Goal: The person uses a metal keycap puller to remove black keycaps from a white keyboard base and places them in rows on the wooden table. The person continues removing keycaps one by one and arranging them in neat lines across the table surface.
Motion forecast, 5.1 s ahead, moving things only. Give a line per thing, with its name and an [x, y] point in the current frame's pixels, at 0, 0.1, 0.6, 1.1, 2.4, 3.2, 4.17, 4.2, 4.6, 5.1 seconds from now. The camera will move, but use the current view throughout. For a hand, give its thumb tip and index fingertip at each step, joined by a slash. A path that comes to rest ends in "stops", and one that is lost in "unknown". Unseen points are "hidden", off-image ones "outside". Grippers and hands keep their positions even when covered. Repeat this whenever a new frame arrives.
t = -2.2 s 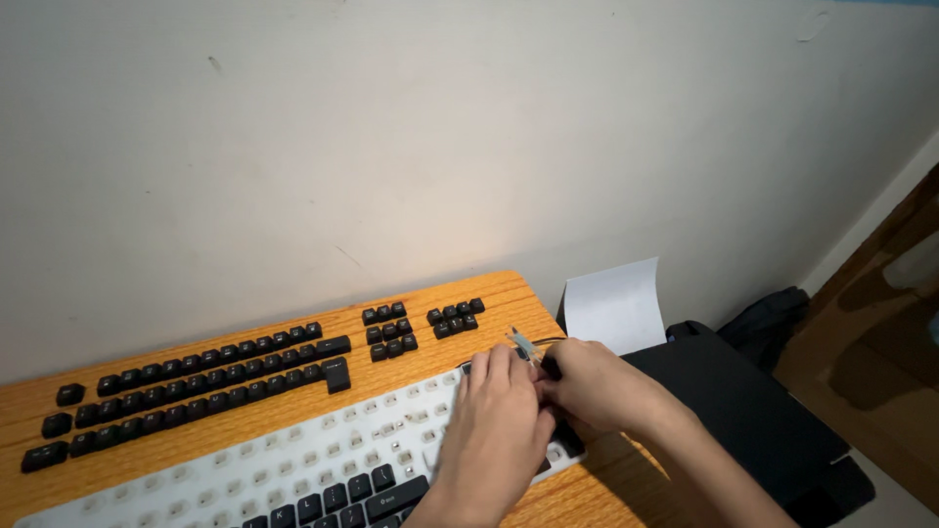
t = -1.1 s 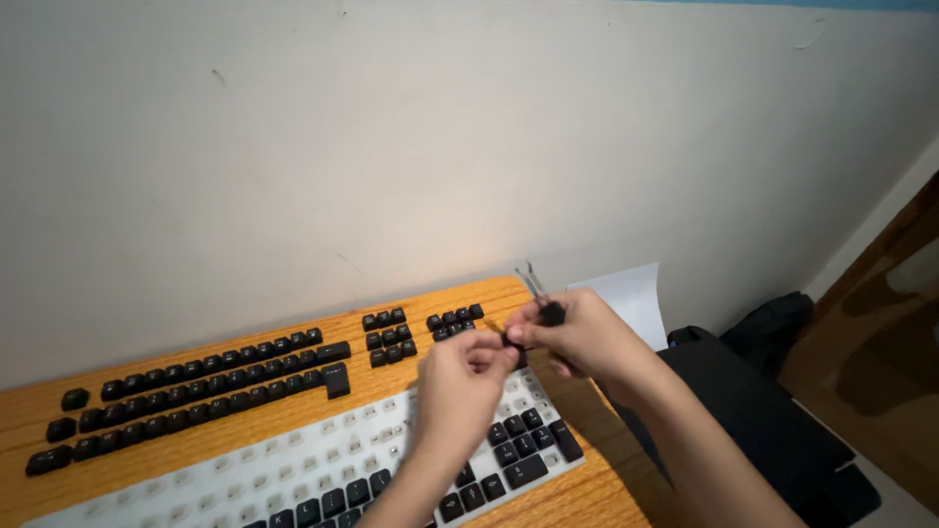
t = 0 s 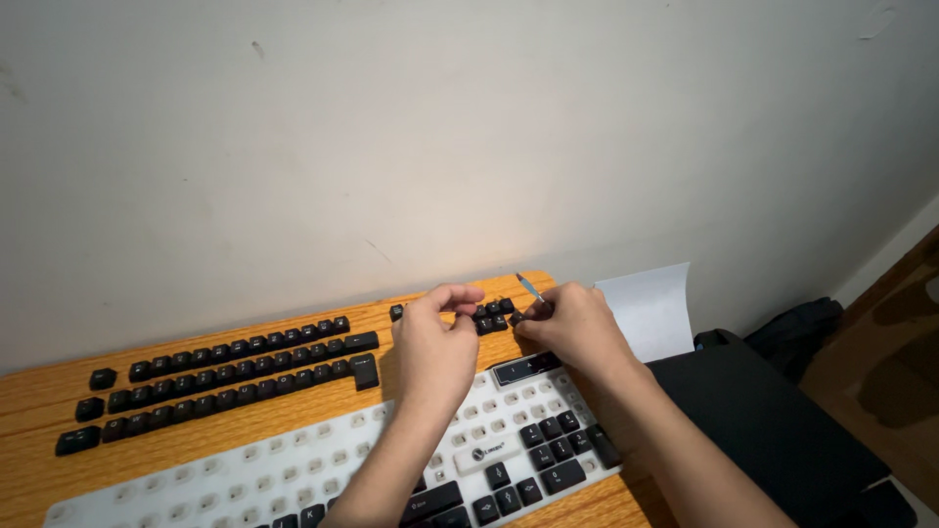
metal keycap puller with black grip: [541, 301] [539, 301] [537, 300] [553, 288] [271, 341] [60, 465] outside outside outside outside
left hand: [460, 312]/[474, 295] [457, 314]/[473, 294] [451, 323]/[470, 298] [449, 322]/[468, 299] [262, 451]/[269, 372] outside outside outside outside outside
right hand: [523, 326]/[535, 319] [519, 328]/[534, 322] [515, 319]/[530, 321] [526, 287]/[543, 293] [254, 380]/[241, 324] [21, 525]/[22, 481] outside outside outside outside

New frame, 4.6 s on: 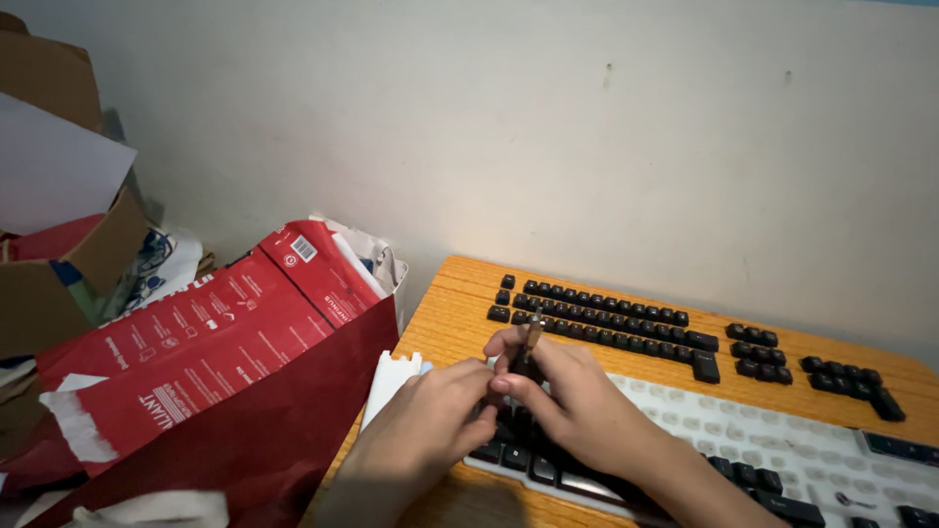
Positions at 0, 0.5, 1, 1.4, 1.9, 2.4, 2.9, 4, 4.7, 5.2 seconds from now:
metal keycap puller with black grip: [522, 359] [524, 364] [526, 355] [533, 352] [552, 340] [590, 310] [646, 287] [521, 315] [515, 319] [536, 317]
wide black keycap: hidden hidden hidden hidden hidden [505, 355] [541, 277] [502, 328] stops
left hand: [494, 412]/[494, 392] [486, 416]/[495, 391] [481, 398]/[492, 382] [488, 417]/[481, 400] [487, 406]/[501, 373] [509, 368]/[511, 344] [545, 285]/[543, 263] [457, 316]/[470, 290] [452, 320]/[465, 308] [467, 327]/[479, 314]
right hand: [503, 377]/[496, 357] [504, 383]/[495, 363] [506, 374]/[498, 345] [511, 366]/[510, 350] [526, 353]/[528, 343] [589, 293]/[574, 310] [661, 254]/[638, 275] [513, 332]/[512, 321] [505, 337]/[510, 322] [520, 324]/[523, 314]

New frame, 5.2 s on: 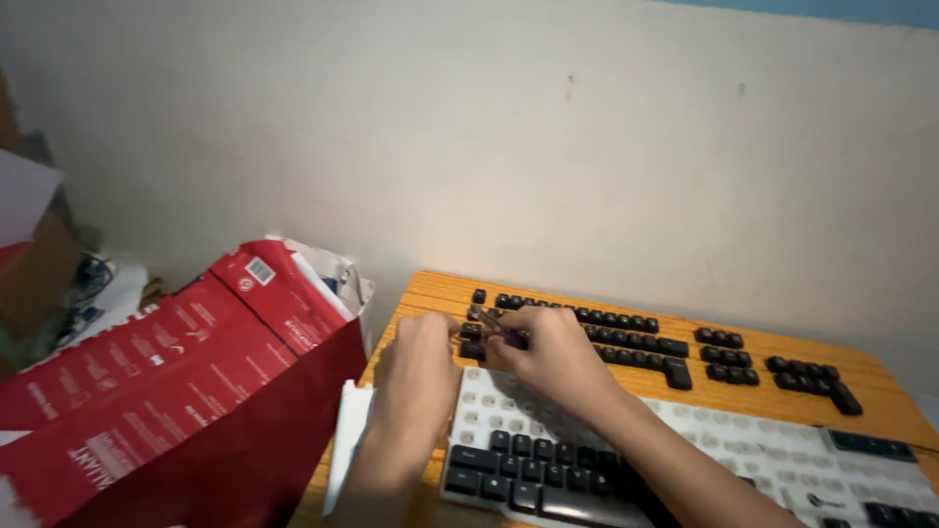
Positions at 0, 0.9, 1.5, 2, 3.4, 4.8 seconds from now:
metal keycap puller with black grip: [509, 334] [567, 405] [505, 330] [486, 332] [606, 311] [515, 411]
white keyboard base: [671, 472] [681, 506] [683, 515] stops
left hand: [438, 348]/[451, 334] [498, 413]/[500, 396] [427, 351]/[449, 334] [426, 360]/[458, 335] [574, 361]/[584, 357] [491, 470]/[483, 451]
right hand: [493, 343]/[495, 332] [543, 417]/[559, 401] [489, 348]/[494, 333] [476, 353]/[483, 339] [597, 312]/[579, 293] [501, 436]/[499, 409]

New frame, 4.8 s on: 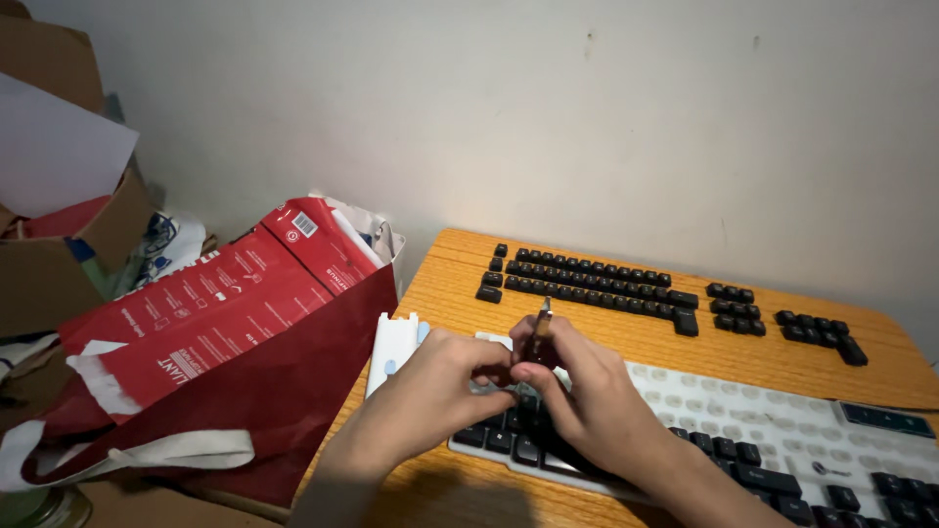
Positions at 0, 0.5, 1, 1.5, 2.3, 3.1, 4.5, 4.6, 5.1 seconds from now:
metal keycap puller with black grip: [536, 346] [527, 356] [544, 347] [557, 328] [624, 294] [647, 271] [527, 287] stops
small square black keycap: hidden hidden hidden hidden [562, 311] [592, 294] [510, 298] stops
left hand: [512, 397]/[505, 382] [506, 410]/[492, 395] [510, 409]/[512, 387] [509, 390]/[526, 367] [555, 301]/[565, 298] [593, 304]/[609, 276] [474, 294]/[483, 288] stops
right hand: [521, 368]/[521, 344] [515, 382]/[513, 354] [527, 366]/[524, 346] [537, 354]/[536, 334] [619, 290]/[615, 277] [669, 254]/[649, 250] [515, 304]/[524, 297] stops

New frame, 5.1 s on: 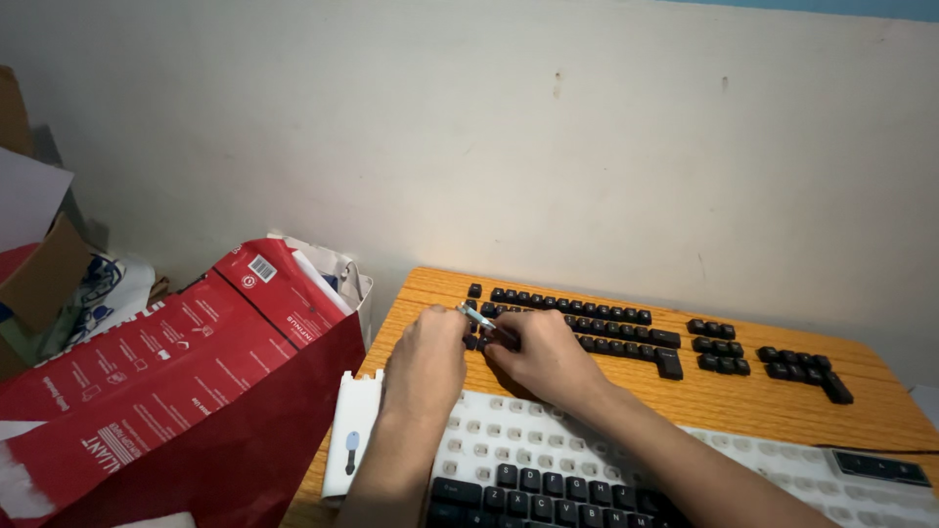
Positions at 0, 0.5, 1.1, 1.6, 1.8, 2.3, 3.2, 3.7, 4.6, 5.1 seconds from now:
metal keycap puller with black grip: [502, 336] [501, 333] [502, 333] [564, 295] [589, 300] [558, 342] [532, 438] [560, 405] [676, 321] [684, 319]
small square black keycap: [506, 475] [506, 475] [506, 475] [506, 475] [506, 475] [506, 475] hidden hidden [618, 336] [635, 320]
left hand: [451, 339]/[455, 337] [457, 340]/[457, 337] [449, 336]/[453, 333] [472, 316]/[474, 306] [521, 374]/[516, 355] [528, 448]/[525, 422] [507, 491]/[506, 470] [513, 480]/[502, 460] [615, 336]/[624, 326] [636, 323]/[640, 310]
right hand: [491, 351]/[503, 346] [490, 349]/[502, 343] [493, 350]/[502, 345] [555, 266]/[527, 288] [594, 279]/[553, 275] [550, 355]/[527, 319] [524, 459]/[514, 431] [549, 417]/[536, 404] [683, 319]/[671, 304] [707, 314]/[689, 305]

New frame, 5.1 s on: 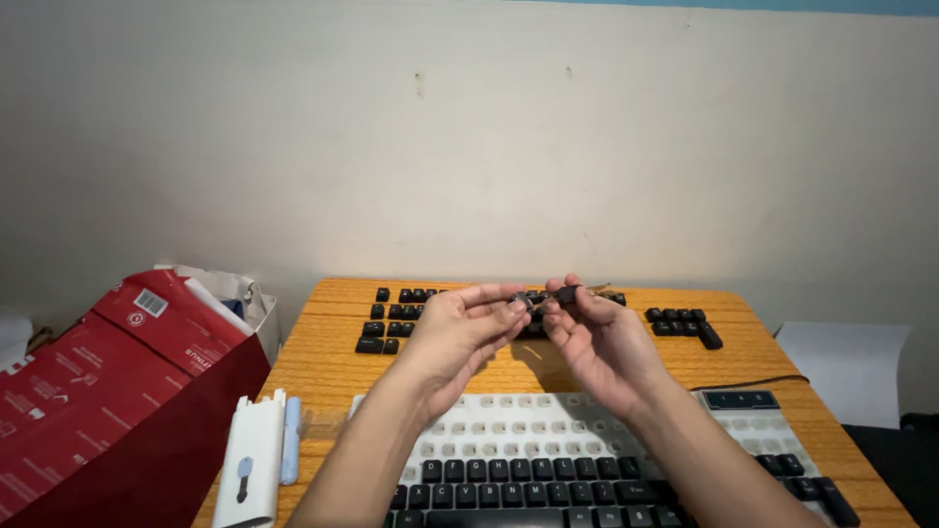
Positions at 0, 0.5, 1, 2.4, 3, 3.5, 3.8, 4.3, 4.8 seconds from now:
metal keycap puller with black grip: [566, 295] [557, 309] [554, 320] [422, 323] [416, 332] [426, 303] [463, 303] [462, 390] [452, 413]
small square black keycap: [521, 302] [498, 294] [458, 281] [396, 349] stops
left hand: [515, 305]/[522, 293] [489, 294]/[502, 294] [454, 285]/[464, 281] [372, 317]/[382, 307] [360, 310]/[370, 299] [361, 311]/[369, 299] [431, 367]/[441, 363] [442, 475]/[442, 447] [432, 490]/[424, 459]
right hand: [584, 287]/[569, 281] [586, 298]/[566, 300] [574, 309]/[554, 311] [413, 357]/[420, 343] [408, 356]/[419, 341] [413, 313]/[411, 304] [464, 311]/[442, 288] [444, 431]/[445, 400] [431, 451]/[432, 427]

